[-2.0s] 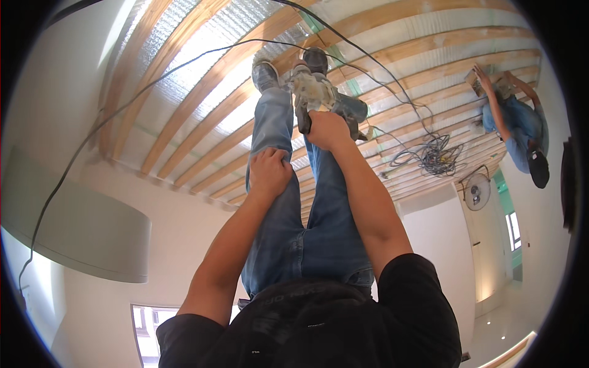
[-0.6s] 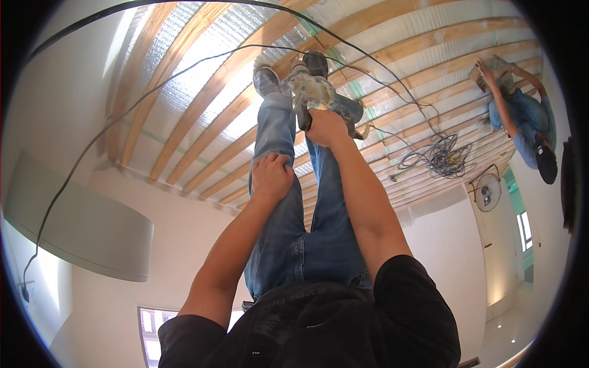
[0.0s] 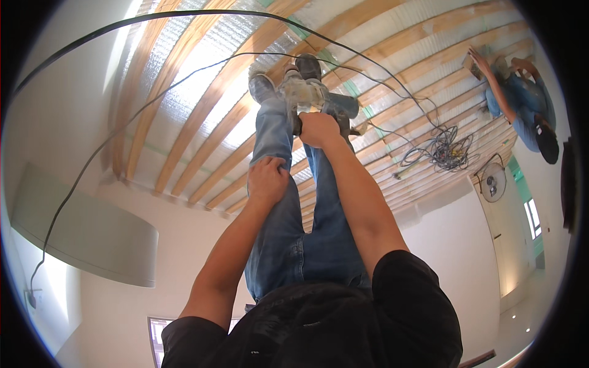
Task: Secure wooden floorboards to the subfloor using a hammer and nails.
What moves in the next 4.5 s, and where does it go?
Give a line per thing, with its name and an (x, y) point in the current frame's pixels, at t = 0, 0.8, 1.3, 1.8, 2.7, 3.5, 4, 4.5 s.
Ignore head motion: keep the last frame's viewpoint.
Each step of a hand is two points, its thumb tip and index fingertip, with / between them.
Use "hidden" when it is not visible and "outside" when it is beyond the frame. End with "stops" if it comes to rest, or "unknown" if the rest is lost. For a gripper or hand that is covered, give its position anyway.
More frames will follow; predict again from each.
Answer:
corded rotary hammer drill: (305, 95) (314, 95) (314, 104) (314, 108) (416, 233) (437, 213) (459, 246) (448, 262)
left hand: (281, 169)/(283, 163) (278, 167)/(280, 160) (264, 162)/(263, 156) (263, 159)/(260, 154) (155, 172)/(153, 155) (329, 188)/(318, 164) (483, 161)/(478, 144) (480, 182)/(478, 174)
right hand: (305, 131)/(306, 123) (308, 125)/(308, 119) (293, 132)/(292, 127) (296, 136)/(295, 130) (389, 234)/(395, 218) (426, 210)/(420, 207) (445, 250)/(445, 243) (434, 269)/(434, 265)

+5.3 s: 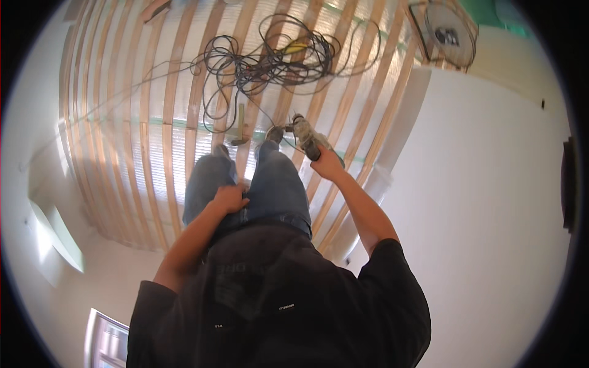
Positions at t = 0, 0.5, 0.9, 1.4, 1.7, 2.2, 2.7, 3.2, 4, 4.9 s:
corded rotary hammer drill: (306, 137) (290, 145) (263, 133) (244, 120) (268, 104) (249, 122) stops
claw hammer with yellowish handle: (240, 126) (240, 126) (240, 126) (240, 126) (240, 126) (240, 126) (246, 132) (229, 141) (240, 144) (205, 155)
small cardboard box of nails: (242, 193) (242, 193) (242, 193) (242, 193) (242, 193) (243, 198) (212, 193) (206, 197) stops
steel nail: hidden hidden hidden hidden hidden hidden hidden hidden (191, 183) (187, 151)
left hand: (247, 202)/(243, 195) (300, 234)/(301, 234) (291, 245)/(293, 244) (272, 239)/(274, 240) (257, 213)/(255, 212) (243, 204)/(244, 203) (213, 199)/(215, 199) (203, 196)/(203, 196) (191, 182)/(191, 182) (188, 151)/(186, 149)
right hand: (314, 161)/(315, 148) (314, 156)/(309, 144) (280, 138)/(275, 130) (266, 126)/(261, 122) (292, 115)/(286, 112) (249, 138)/(246, 136) (249, 131)/(243, 129) (232, 149)/(232, 143) (244, 150)/(245, 144) (215, 163)/(214, 161)

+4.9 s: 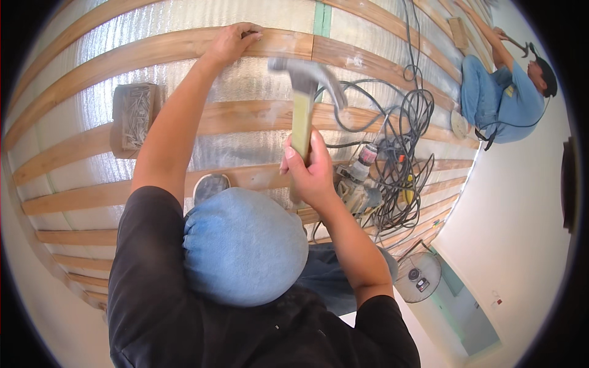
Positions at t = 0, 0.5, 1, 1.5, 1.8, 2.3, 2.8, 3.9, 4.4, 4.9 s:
claw hammer with yellowish handle: (303, 106) (286, 62) (277, 61) (292, 68) (281, 65) (280, 130) (276, 133) (269, 133) (275, 126) (288, 65)
steel nail: hidden hidden hidden hidden hidden hidden hidden (237, 30) (257, 37) (260, 40)
left hand: (260, 37)/(258, 31) (264, 39)/(265, 27) (250, 35)/(258, 15) (246, 32)/(254, 14) (251, 35)/(259, 16) (165, 77)/(167, 70) (141, 89)/(141, 90) (241, 34)/(237, 30) (259, 38)/(252, 37) (260, 41)/(256, 38)
right hand: (289, 146)/(289, 138) (287, 106)/(279, 110) (281, 98)/(278, 106) (284, 108)/(274, 115) (282, 99)/(278, 112) (286, 162)/(281, 173) (283, 164)/(283, 170) (276, 164)/(271, 175) (283, 162)/(279, 174) (285, 110)/(275, 126)

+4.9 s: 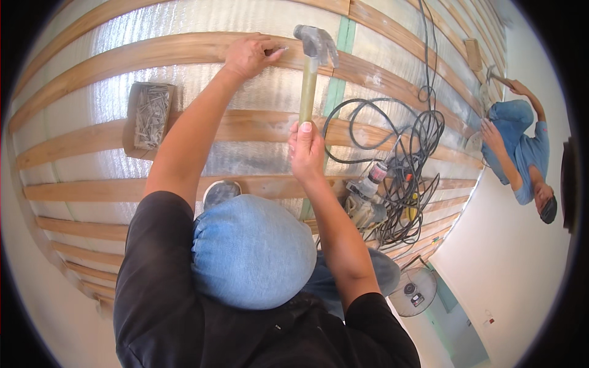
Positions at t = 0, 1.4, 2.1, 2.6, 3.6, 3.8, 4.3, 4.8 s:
claw hammer with yellowish handle: (309, 78) (447, 166) (290, 67) (316, 75) (309, 50) (315, 45) (280, 28) (315, 47)
small cardboard box of nails: (150, 119) (150, 119) (150, 119) (150, 119) (148, 122) (157, 115) (112, 95) (171, 19)
left hand: (281, 50)/(277, 46) (253, 39)/(256, 24) (259, 38)/(260, 25) (258, 41)/(259, 27) (137, 132)/(135, 127) (140, 124)/(138, 120) (119, 86)/(118, 91) (144, 22)/(145, 18)
right hand: (303, 123)/(291, 138) (344, 156)/(311, 137) (294, 114)/(288, 126) (297, 115)/(288, 124) (336, 86)/(337, 93) (333, 81)/(329, 84) (323, 67)/(320, 62) (344, 67)/(348, 77)

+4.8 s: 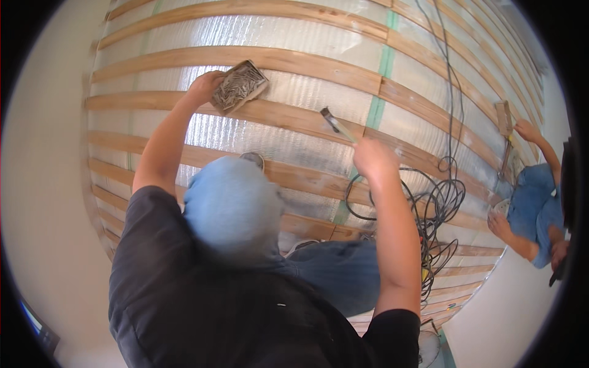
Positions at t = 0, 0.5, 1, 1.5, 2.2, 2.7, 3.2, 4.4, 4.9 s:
claw hammer with yellowish handle: (340, 127) (340, 132) (341, 133) (340, 136) (337, 139) (334, 142) (353, 93) (343, 92) (340, 93)
steel nail: hidden hidden hidden (295, 64) (330, 67) (335, 71) (338, 71) hidden hidden
left hand: (218, 78)/(219, 74) (225, 80)/(223, 84) (228, 84)/(227, 82) (294, 66)/(293, 62) (333, 70)/(331, 67) (336, 75)/(338, 72) (337, 74)/(343, 59) (323, 60)/(332, 50) (324, 61)/(334, 52)
right hand: (357, 145)/(363, 152) (356, 160)/(365, 171) (355, 162)/(364, 173) (351, 169)/(358, 178) (344, 174)/(350, 184) (338, 178)/(346, 185) (341, 129)/(337, 134) (336, 122)/(332, 128) (332, 119)/(329, 127)

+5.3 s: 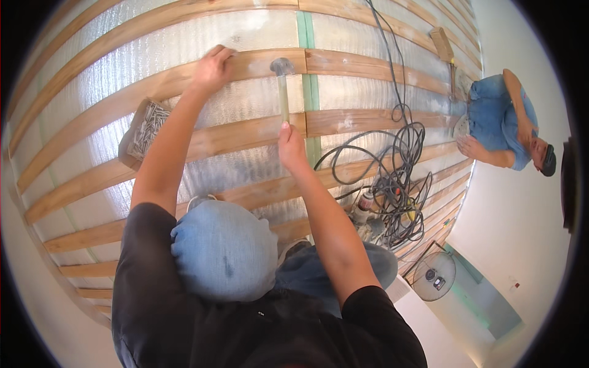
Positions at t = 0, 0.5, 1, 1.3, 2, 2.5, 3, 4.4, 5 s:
claw hammer with yellowish handle: (283, 88) (284, 93) (291, 91) (290, 89) (293, 89) (292, 89) (289, 86) (300, 130) (288, 104)
steel nail: hidden hidden hidden hidden hidden (248, 57) (252, 61) (260, 65) (260, 65)
left hand: (227, 60)/(233, 51) (221, 64)/(220, 56) (217, 63)/(216, 56) (146, 87)/(148, 81) (173, 105)/(168, 100) (254, 57)/(250, 54) (259, 62)/(256, 59) (238, 56)/(242, 41) (242, 61)/(247, 49)
right hand: (285, 123)/(282, 135) (283, 127)/(279, 138) (284, 127)/(282, 137) (293, 123)/(289, 135) (295, 123)/(294, 134) (292, 124)/(289, 138) (293, 123)/(289, 139) (301, 161)/(299, 172) (292, 137)/(287, 157)

